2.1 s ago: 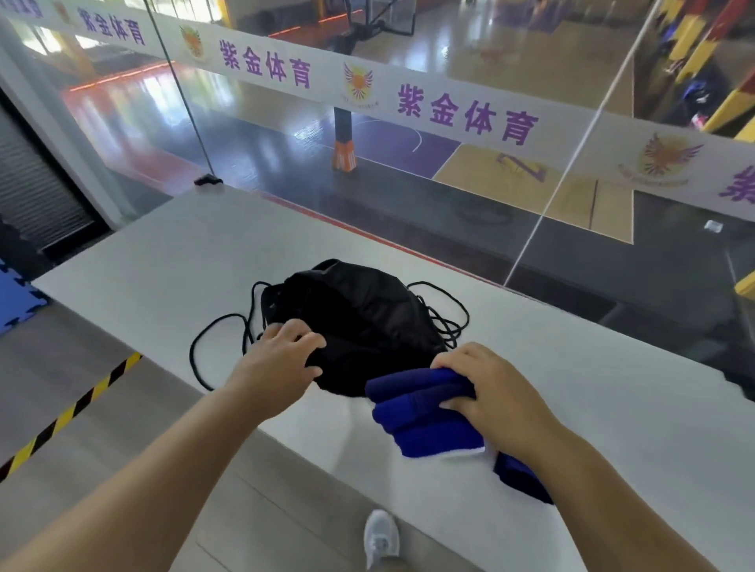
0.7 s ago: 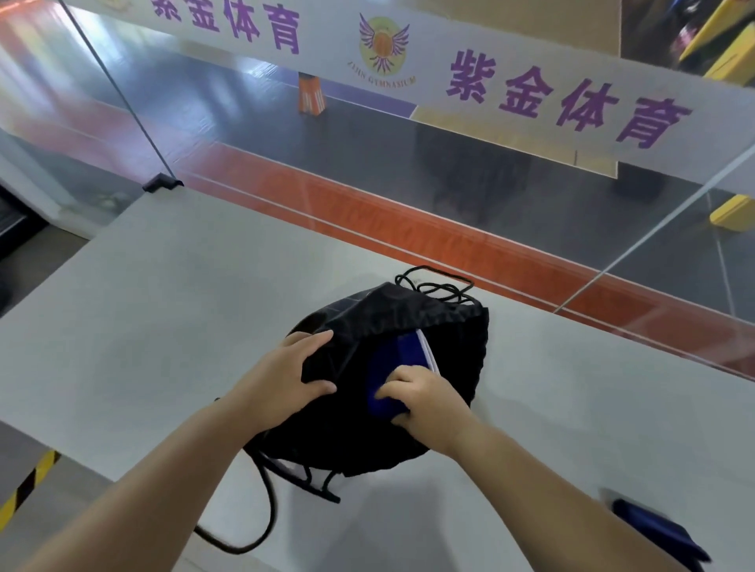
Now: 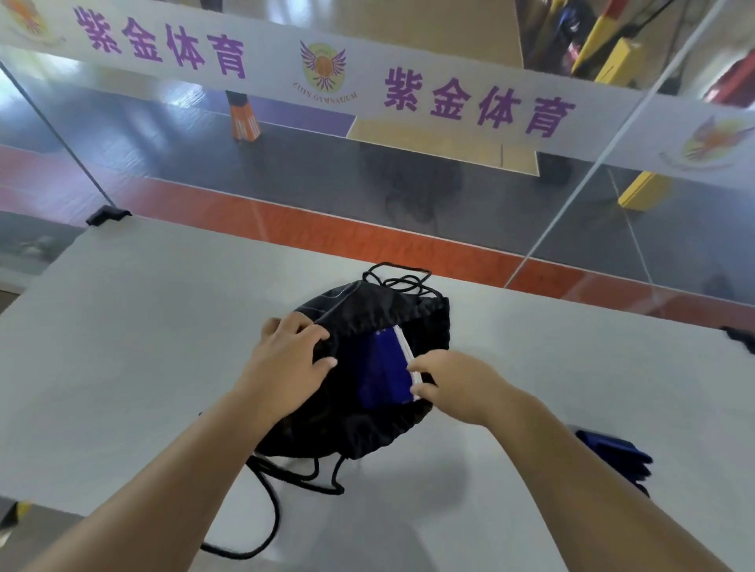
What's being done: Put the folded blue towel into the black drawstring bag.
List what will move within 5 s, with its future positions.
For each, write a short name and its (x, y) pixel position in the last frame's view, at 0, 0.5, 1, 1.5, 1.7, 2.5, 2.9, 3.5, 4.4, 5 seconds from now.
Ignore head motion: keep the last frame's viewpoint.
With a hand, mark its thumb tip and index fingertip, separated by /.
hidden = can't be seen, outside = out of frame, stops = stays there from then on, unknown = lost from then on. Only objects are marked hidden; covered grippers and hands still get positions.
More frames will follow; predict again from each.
black drawstring bag: (348, 372) (309, 355) (309, 355) (309, 355) (309, 355) (309, 355) (309, 355) (319, 355) (350, 362) (357, 360)
small folded navy cloth: (613, 447) (613, 447) (613, 447) (614, 457) (607, 459) (641, 466) (635, 462) (520, 367) (351, 353) (338, 366)
small folded navy cloth: (625, 471) (625, 471) (625, 471) (638, 518) (656, 530) (674, 507) (660, 501) (537, 398) (361, 372) (344, 391)
left hand: (336, 352)/(329, 326) (506, 400)/(494, 386) (615, 450)/(602, 435) (609, 450)/(597, 432) (602, 456)/(579, 436) (617, 469)/(634, 465) (607, 464)/(641, 463) (423, 407)/(422, 396) (292, 394)/(286, 339) (307, 380)/(288, 344)
right hand: (413, 380)/(405, 362) (587, 461)/(578, 430) (681, 505)/(677, 490) (641, 511)/(657, 504) (661, 524)/(664, 501) (680, 495)/(678, 490) (662, 484)/(661, 477) (538, 382)/(539, 374) (365, 353)/(367, 343) (383, 353)/(377, 347)

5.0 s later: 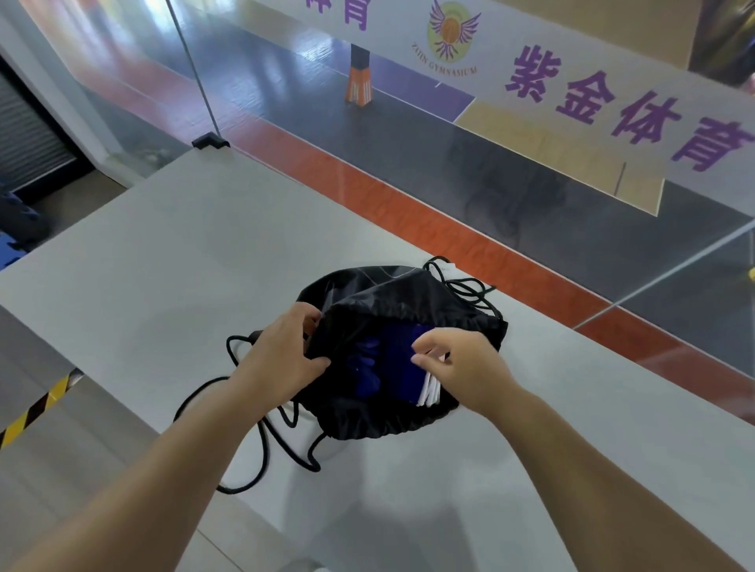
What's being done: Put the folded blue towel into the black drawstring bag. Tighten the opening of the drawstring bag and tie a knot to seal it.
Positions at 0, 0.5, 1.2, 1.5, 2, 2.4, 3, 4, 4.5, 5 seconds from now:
black drawstring bag: (389, 348) (368, 344) (393, 363) (408, 371) (441, 383) (472, 360) (662, 487) outside outside (711, 540)
folded blue towel with white trim: (410, 366) (410, 366) (410, 366) (410, 366) (473, 451) (527, 442) hidden hidden hidden hidden
left hand: (331, 355)/(324, 312) (356, 428)/(352, 373) (334, 475)/(327, 443) (344, 487)/(347, 421) (377, 458)/(377, 419) (450, 376)/(413, 390) outside unknown
right hand: (415, 355)/(412, 346) (467, 353)/(464, 306) (505, 403)/(514, 395) (539, 439)/(539, 427) (588, 442)/(583, 433) (717, 384)/(743, 396) unknown

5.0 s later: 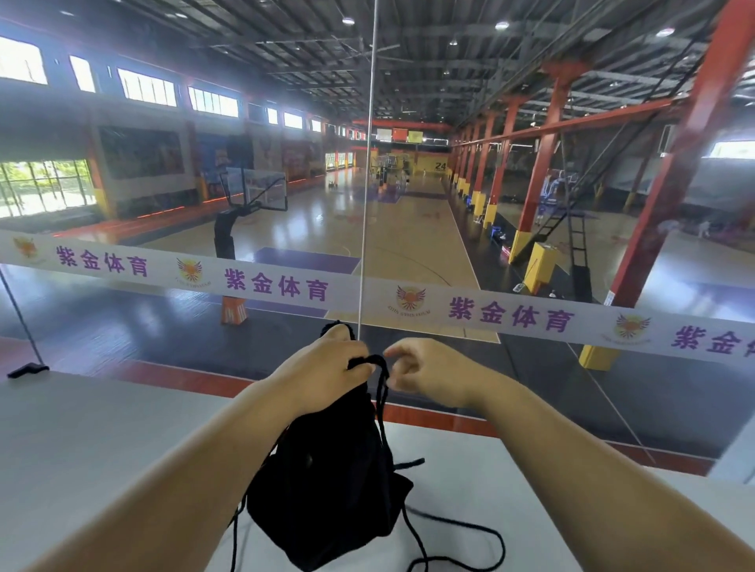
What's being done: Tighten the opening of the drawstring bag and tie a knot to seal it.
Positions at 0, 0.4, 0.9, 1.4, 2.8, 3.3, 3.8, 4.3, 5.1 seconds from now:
black drawstring bag: (328, 466) (325, 484) (294, 480) (317, 490) (329, 495) (332, 510) (325, 517) (361, 509) (262, 496)
left hand: (372, 365)/(359, 377) (340, 365)/(344, 366) (331, 371)/(330, 378) (338, 374)/(337, 378) (219, 326)/(187, 354) (316, 406)/(315, 391) (293, 358)/(286, 382) (266, 324)/(266, 347) (252, 307)/(255, 331)
right hand: (386, 382)/(380, 359) (378, 349)/(386, 370) (445, 353)/(442, 368) (350, 387)/(340, 381) (354, 377)/(366, 387) (308, 385)/(322, 387) (325, 391)/(339, 396) (341, 394)/(348, 371) (264, 353)/(270, 312)

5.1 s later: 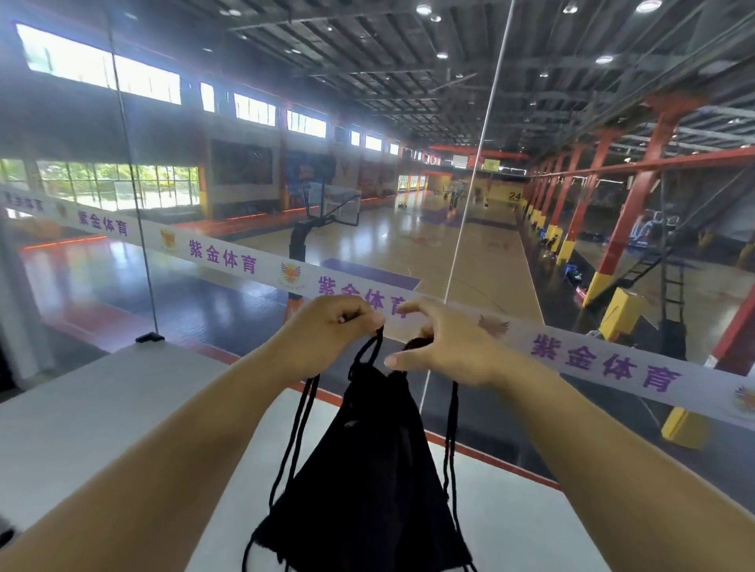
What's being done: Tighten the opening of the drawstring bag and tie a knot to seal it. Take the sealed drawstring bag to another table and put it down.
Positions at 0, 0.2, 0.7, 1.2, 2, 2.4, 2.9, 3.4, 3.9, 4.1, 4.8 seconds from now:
black drawstring bag: (372, 484) (348, 506) outside hidden hidden hidden hidden hidden hidden hidden hidden
left hand: (382, 315)/(378, 336) (376, 333)/(364, 355) outside unknown
right hand: (384, 357)/(387, 321) (352, 364)/(345, 355) (58, 466)/(106, 460) unknown

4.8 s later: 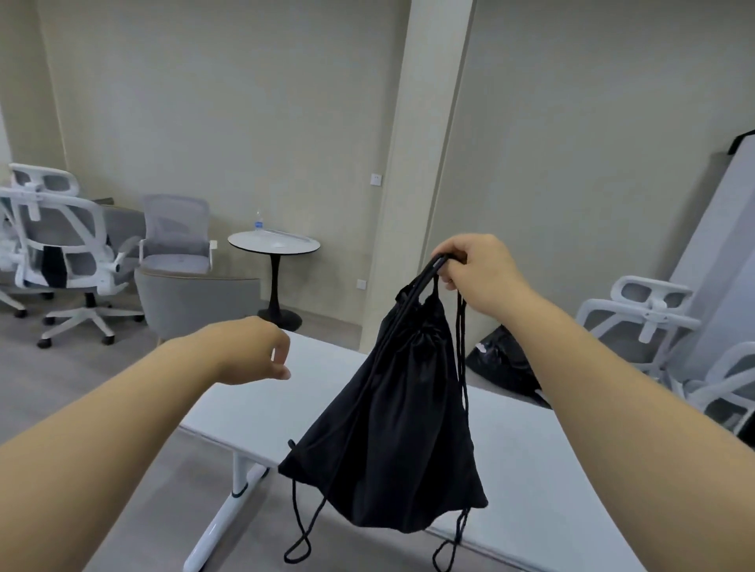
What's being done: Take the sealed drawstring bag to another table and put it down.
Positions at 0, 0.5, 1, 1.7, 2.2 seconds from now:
black drawstring bag: (395, 425) (383, 314) (352, 336) (364, 368) (356, 401)
left hand: (292, 371)/(279, 368) (324, 300)/(316, 299) (318, 341)/(311, 342) (362, 351)/(363, 340) (337, 428)/(348, 404)
right hand: (448, 265)/(430, 266) (406, 227)/(392, 225) (369, 350)/(360, 348) (377, 349)/(384, 343) (367, 416)/(376, 398)

